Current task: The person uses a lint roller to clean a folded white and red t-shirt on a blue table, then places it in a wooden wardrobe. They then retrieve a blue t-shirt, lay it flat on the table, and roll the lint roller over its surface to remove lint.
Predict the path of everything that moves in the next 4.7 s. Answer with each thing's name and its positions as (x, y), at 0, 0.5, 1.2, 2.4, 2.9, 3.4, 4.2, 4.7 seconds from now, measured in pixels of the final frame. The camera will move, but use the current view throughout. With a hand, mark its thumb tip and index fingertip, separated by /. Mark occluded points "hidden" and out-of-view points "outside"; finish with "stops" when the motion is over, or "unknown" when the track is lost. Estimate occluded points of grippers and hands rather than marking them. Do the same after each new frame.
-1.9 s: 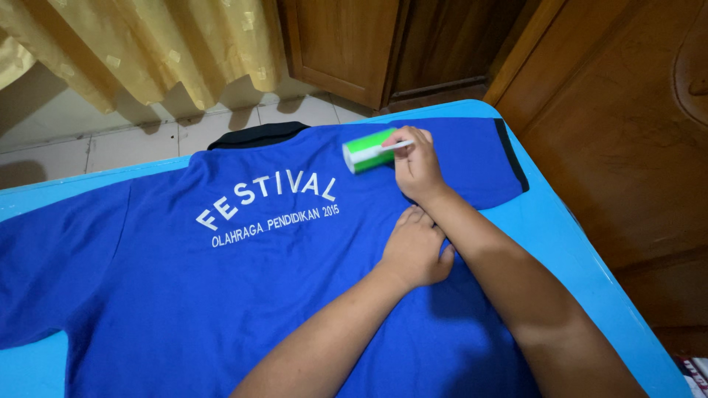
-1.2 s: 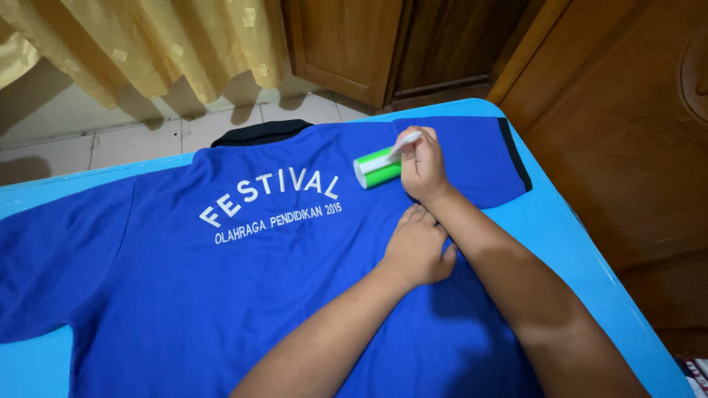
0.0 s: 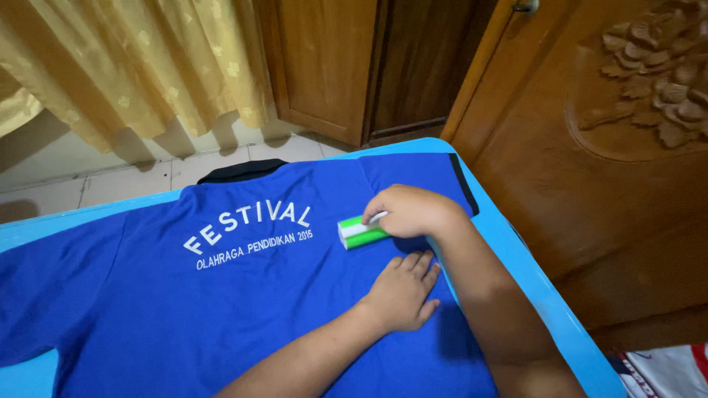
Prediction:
green and white lint roller: (364, 230) (373, 232) (419, 300) (411, 281) (409, 265) (409, 268) (422, 284) (423, 280)
left hand: (435, 306)/(434, 266) (458, 390)/(432, 378) (394, 226)/(397, 205) (385, 223)/(391, 202) (311, 197)/(279, 162) (302, 198)/(267, 170) (397, 246)/(396, 217) (393, 242)/(395, 218)
right hand: (387, 223)/(364, 223) (404, 259)/(379, 248) (441, 345)/(428, 327) (427, 324)/(421, 308) (422, 318)/(416, 300) (423, 314)/(417, 297) (440, 321)/(434, 310) (446, 313)/(434, 303)

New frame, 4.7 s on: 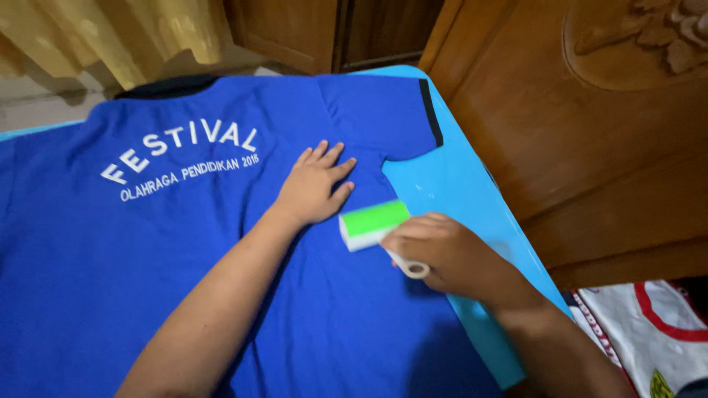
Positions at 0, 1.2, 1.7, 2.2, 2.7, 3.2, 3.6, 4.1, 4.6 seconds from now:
green and white lint roller: (376, 226) (389, 269) (383, 247) (375, 223) (368, 203) (366, 189) (364, 186) (367, 192) (374, 219)
left hand: (351, 187)/(354, 161) (351, 186)/(354, 160) (351, 186)/(353, 159) (344, 181)/(351, 159) (335, 169)/(340, 154) stops
right hand: (399, 262)/(387, 251) (425, 297)/(405, 289) (412, 285)/(394, 266) (394, 259)/(383, 241) (389, 244)/(380, 225) (388, 231)/(374, 209) (391, 230)/(375, 209) (393, 231)/(380, 211) (400, 234)/(390, 225)

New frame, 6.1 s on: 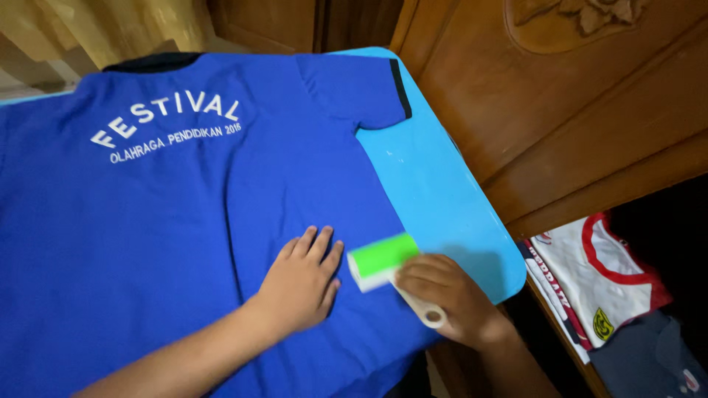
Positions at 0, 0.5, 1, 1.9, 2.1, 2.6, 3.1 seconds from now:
green and white lint roller: (384, 262) (394, 280) (400, 289) (365, 209) (376, 237) (389, 275) (442, 296)
left hand: (336, 284)/(338, 242) (347, 325)/(334, 257) (348, 322)/(334, 256) (347, 320)/(333, 254) (348, 321)/(334, 254) stops
right hand: (411, 306)/(398, 283) (425, 326)/(416, 305) (430, 333)/(419, 312) (391, 255)/(376, 231) (405, 258)/(389, 245) (413, 296)/(413, 282) (482, 274)/(485, 261)

